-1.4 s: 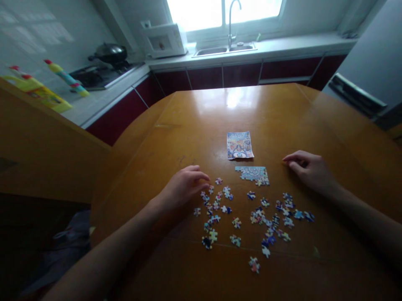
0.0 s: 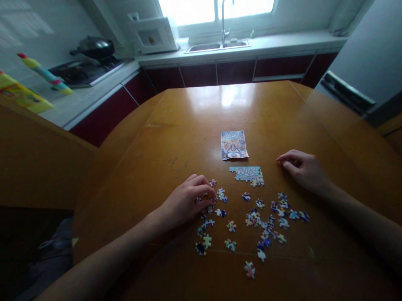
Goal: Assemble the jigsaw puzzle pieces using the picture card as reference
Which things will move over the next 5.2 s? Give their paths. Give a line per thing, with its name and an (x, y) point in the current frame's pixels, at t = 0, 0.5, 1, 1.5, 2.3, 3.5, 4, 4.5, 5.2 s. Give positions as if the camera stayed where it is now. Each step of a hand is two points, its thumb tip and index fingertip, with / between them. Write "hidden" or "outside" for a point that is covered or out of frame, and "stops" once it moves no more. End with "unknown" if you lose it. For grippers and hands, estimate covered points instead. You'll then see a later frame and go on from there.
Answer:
pink multicolored puzzle piece: (214, 199) (237, 184) (245, 182) (247, 183) (248, 183) (246, 182) (249, 180) stops
left hand: (214, 201)/(215, 201) (236, 183)/(240, 187) (245, 177)/(251, 178) (245, 181)/(246, 183) (246, 186)/(250, 184) (235, 180)/(245, 181) (234, 177)/(244, 179) (234, 177)/(243, 179) (239, 185)/(251, 182)
right hand: (283, 162)/(278, 163) (273, 170)/(268, 171) (267, 178)/(261, 179) (265, 183)/(256, 183) (262, 190)/(249, 184) (258, 194)/(249, 182) (276, 165)/(267, 169) (277, 164)/(268, 170) (276, 168)/(266, 174)

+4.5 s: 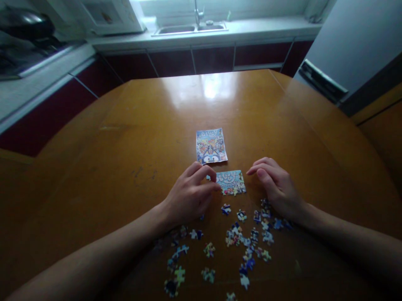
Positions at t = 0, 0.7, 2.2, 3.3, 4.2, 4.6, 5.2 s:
left hand: (211, 189)/(222, 191) (217, 199)/(230, 194) (215, 194)/(224, 193) (204, 175)/(214, 175) (181, 182)/(187, 179) (176, 188)/(180, 186) (182, 196)/(184, 195)
right hand: (258, 170)/(249, 177) (257, 175)/(247, 182) (245, 198)/(230, 193) (256, 175)/(245, 180) (272, 156)/(259, 165) (274, 154)/(261, 163) (274, 154)/(263, 162)

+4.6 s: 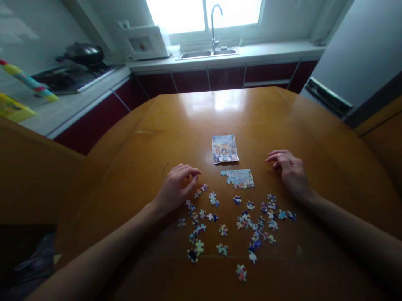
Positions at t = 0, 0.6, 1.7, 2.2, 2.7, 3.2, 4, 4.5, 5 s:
pale yellow-green puzzle piece: (199, 247) (199, 247) (200, 245) (209, 238) (235, 186) stops
left hand: (198, 177)/(201, 176) (203, 184)/(203, 185) (202, 242)/(203, 248) (206, 237)/(206, 240) (236, 184)/(237, 189) (226, 194)/(233, 191) (226, 196)/(236, 190) stops
right hand: (278, 154)/(268, 163) (279, 155)/(269, 162) (277, 156)/(267, 163) (277, 156)/(267, 164) (276, 156)/(266, 163) (262, 170)/(252, 170) (251, 190)/(239, 184) stops

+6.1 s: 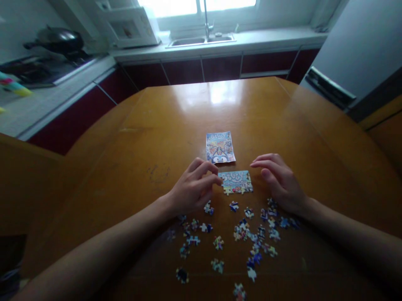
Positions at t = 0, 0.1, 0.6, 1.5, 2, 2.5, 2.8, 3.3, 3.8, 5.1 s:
left hand: (211, 186)/(221, 186) (210, 185)/(219, 186) (214, 196)/(226, 192) (214, 198)/(225, 193) (214, 199)/(227, 193) (214, 193)/(223, 191) (215, 196)/(227, 192) (216, 198)/(229, 193) (218, 197)/(229, 193) (222, 199)/(228, 189)
right hand: (262, 171)/(251, 170) (259, 180)/(248, 179) (246, 207)/(234, 197) (246, 204)/(235, 191) (245, 205)/(234, 193) (245, 201)/(237, 190) (245, 202)/(236, 190) (244, 203)/(235, 192) (243, 204)/(233, 191) (251, 186)/(242, 184)

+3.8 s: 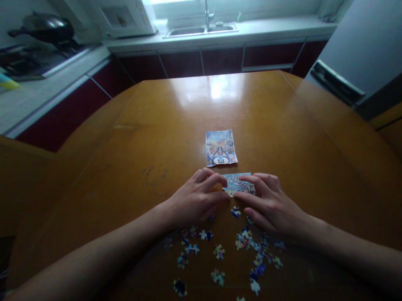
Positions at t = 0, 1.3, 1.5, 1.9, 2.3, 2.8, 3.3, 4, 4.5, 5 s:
left hand: (219, 202)/(231, 198) (223, 205)/(229, 193) (223, 205)/(230, 192) (199, 171)/(208, 173) (181, 153)/(194, 168) (185, 153)/(196, 169) (187, 154)/(196, 169) (188, 155)/(197, 171) (189, 156)/(198, 170) (196, 158)/(201, 171)
right hand: (245, 209)/(235, 196) (255, 190)/(245, 188) (255, 189)/(245, 185) (274, 166)/(263, 165) (279, 157)/(271, 161) (278, 157)/(271, 164) stops

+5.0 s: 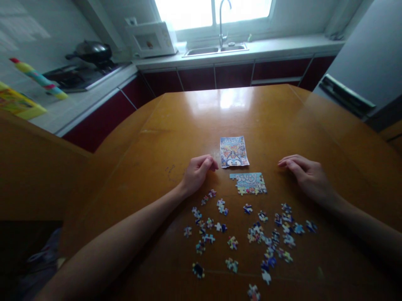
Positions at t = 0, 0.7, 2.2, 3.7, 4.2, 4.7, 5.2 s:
light and dark blue puzzle piece: (222, 207) (223, 209) (219, 195) (231, 185) (234, 184) stops
left hand: (214, 158)/(217, 170) (221, 209)/(225, 205) (220, 197)/(222, 198) (229, 189)/(229, 186) (233, 189)/(231, 186) (233, 189)/(236, 189) (234, 195)/(239, 192)

